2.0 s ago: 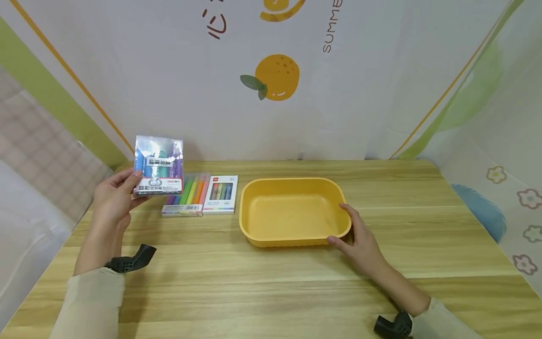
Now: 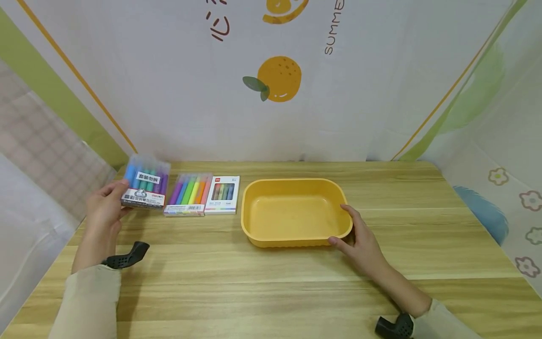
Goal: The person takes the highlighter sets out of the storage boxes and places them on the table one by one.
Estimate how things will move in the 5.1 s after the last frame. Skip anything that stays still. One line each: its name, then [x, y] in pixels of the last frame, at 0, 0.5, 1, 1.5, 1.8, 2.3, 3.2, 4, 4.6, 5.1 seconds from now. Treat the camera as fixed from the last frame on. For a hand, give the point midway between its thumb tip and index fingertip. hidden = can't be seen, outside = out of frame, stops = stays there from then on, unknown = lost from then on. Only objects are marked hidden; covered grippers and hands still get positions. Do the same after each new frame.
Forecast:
clear pack of blue, green and purple highlighters: [147, 183] [148, 186] [149, 188] [150, 191] [150, 192] stops

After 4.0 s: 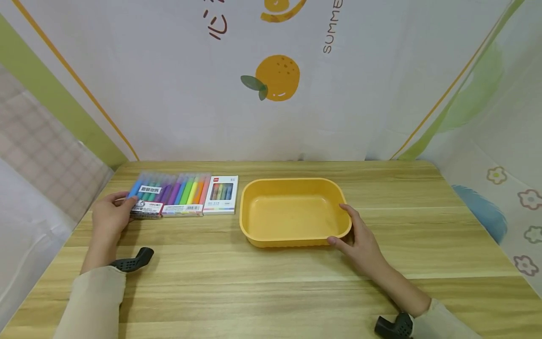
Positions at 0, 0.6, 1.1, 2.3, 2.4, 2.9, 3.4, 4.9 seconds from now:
left hand: [127, 195] [126, 197] [127, 199] [126, 195] [125, 195] [125, 193] [128, 189] [156, 177]

